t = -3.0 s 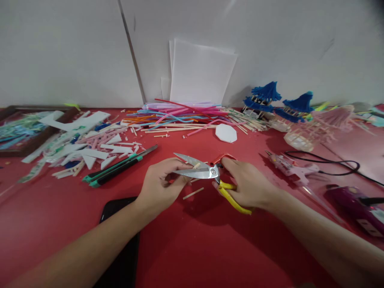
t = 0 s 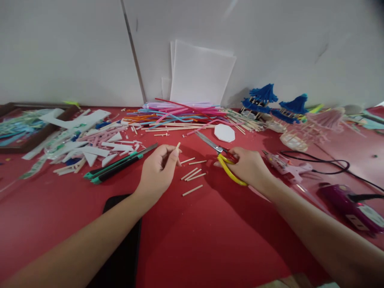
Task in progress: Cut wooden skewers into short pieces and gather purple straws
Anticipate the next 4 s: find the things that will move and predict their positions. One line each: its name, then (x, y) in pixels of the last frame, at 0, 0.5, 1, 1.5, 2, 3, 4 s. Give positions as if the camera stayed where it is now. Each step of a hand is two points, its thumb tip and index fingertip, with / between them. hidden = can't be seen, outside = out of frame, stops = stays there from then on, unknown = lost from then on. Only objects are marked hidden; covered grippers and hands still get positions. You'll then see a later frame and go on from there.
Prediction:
short wooden skewer stub: (177, 148) (201, 174) (204, 175) (198, 171) hidden hidden hidden
left hand: (179, 152)/(180, 159) (197, 179)/(194, 180) (191, 185)/(194, 187) (192, 175)/(191, 178) (177, 151)/(170, 163) (178, 158)/(180, 151) (185, 157)/(176, 172)
right hand: (219, 161)/(228, 159) (215, 173)/(209, 169) (214, 184)/(213, 188) (206, 178)/(204, 182) (132, 116)/(146, 127) (201, 157)/(197, 159) (235, 127)/(236, 124)

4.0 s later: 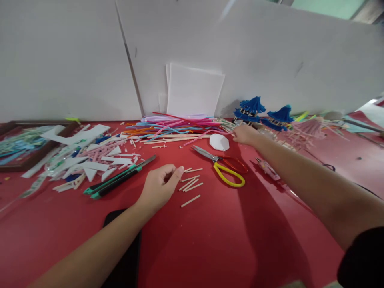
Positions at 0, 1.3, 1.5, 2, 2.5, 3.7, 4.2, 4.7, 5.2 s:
long wooden skewer: hidden (207, 152) (166, 132) (167, 130) (197, 146) (177, 154) (182, 151) (187, 150) (181, 152)
pink straw: (194, 141) (233, 173) (216, 163) hidden hidden hidden hidden hidden hidden
left hand: (183, 169)/(175, 184) (177, 169)/(179, 165) (164, 160)/(171, 167) (165, 159)/(171, 172) (183, 171)/(190, 188) (186, 172)/(183, 169) (187, 174)/(187, 173) (187, 176)/(189, 176) (189, 181)/(187, 179)
right hand: (229, 137)/(231, 134) (219, 150)/(218, 146) (217, 157)/(215, 148) (214, 127)/(211, 127) (194, 149)/(188, 153) (200, 167)/(199, 171) (191, 179)/(188, 177) (189, 183)/(185, 186) (190, 183)/(187, 188)

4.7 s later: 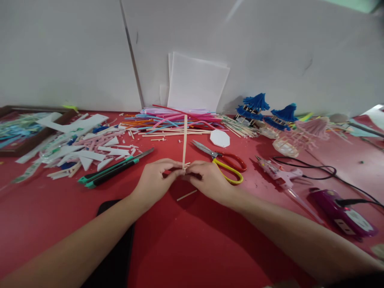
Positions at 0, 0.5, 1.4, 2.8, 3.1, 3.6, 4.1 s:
scissors with red and yellow handles: (215, 155) (215, 155) (216, 155) (215, 175) (215, 175) (216, 175) hidden
long wooden skewer: (185, 144) (179, 145) (195, 154) (198, 153) (198, 154) (196, 148) hidden
left hand: (184, 170)/(186, 170) (185, 175)/(184, 173) (188, 177)/(186, 179) (182, 181)/(186, 181) (179, 183)/(186, 181) (184, 179)/(187, 179) (186, 169)/(188, 170)
right hand: (186, 177)/(181, 179) (187, 177)/(183, 182) (231, 170)/(233, 167) (220, 184)/(222, 169) (220, 183)/(224, 172) (221, 181)/(225, 174) unknown

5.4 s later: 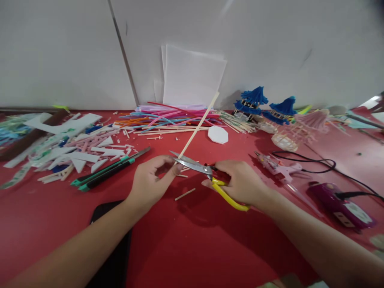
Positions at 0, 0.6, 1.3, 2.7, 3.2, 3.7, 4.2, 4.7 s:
scissors with red and yellow handles: (209, 171) (205, 176) (203, 176) (205, 180) (204, 177) (205, 178) (206, 180) (204, 176)
long wooden skewer: (197, 128) (225, 145) (210, 146) (228, 151) (222, 148) (227, 149) (226, 148) (223, 147)
left hand: (181, 167)/(179, 168) (183, 176)/(188, 184) (184, 174)/(191, 173) (181, 182)/(190, 183) (180, 181)/(190, 182) (179, 181)/(191, 181) stops
right hand: (206, 182)/(220, 179) (202, 188)/(208, 178) (209, 189)/(207, 178) (214, 194)/(210, 181) (204, 190)/(210, 179) (205, 191)/(212, 176) (213, 192)/(213, 180) (203, 189)/(210, 177)

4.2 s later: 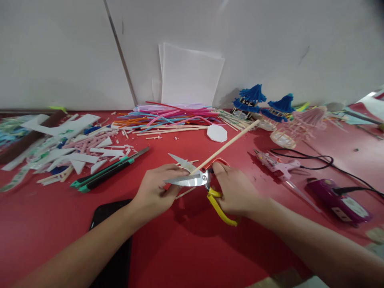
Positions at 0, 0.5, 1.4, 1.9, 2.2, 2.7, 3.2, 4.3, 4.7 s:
scissors with red and yellow handles: (206, 178) (203, 175) (203, 175) (200, 170) (208, 157) (213, 152) stops
long wooden skewer: (225, 146) (222, 146) (217, 147) (219, 138) (168, 114) (201, 154) (197, 178) (194, 174) (215, 184)
left hand: (180, 179)/(191, 180) (180, 177)/(193, 179) (183, 178)/(188, 187) (178, 171)/(180, 174) (160, 157)/(166, 159) (178, 171)/(178, 173) (188, 183)/(186, 186) (187, 175)/(185, 176) (185, 165)/(185, 165)
right hand: (213, 190)/(212, 178) (202, 187)/(210, 175) (201, 189)/(209, 175) (197, 192)/(202, 168) (208, 171)/(216, 163) (230, 156)/(228, 150) (201, 181)/(198, 183) (200, 178)/(195, 179) (208, 162)/(202, 156)

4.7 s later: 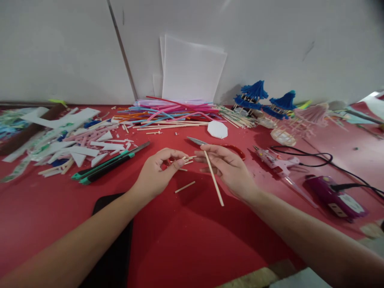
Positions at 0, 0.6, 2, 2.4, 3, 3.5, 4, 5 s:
scissors with red and yellow handles: (214, 147) (214, 147) (214, 149) (217, 148) (235, 170) (227, 172) (224, 171) (220, 171)
long wooden skewer: (214, 178) (199, 155) (195, 159) (196, 166) (195, 161) (197, 161) stops
short wooden stick piece: (182, 161) (188, 167) (189, 167) (189, 172) (189, 171) hidden hidden hidden
left hand: (185, 159)/(185, 159) (187, 168)/(189, 165) (190, 171)/(190, 172) (189, 175)/(189, 177) (186, 174)/(189, 177) (187, 175)/(189, 176) (186, 175)/(191, 175) (187, 175)/(193, 171)
right hand: (208, 156)/(202, 151) (192, 170)/(187, 171) (229, 160)/(226, 155) (225, 155)/(229, 149) (236, 185)/(253, 175) (229, 181)/(241, 175) (227, 181)/(235, 171) (222, 182)/(231, 173)

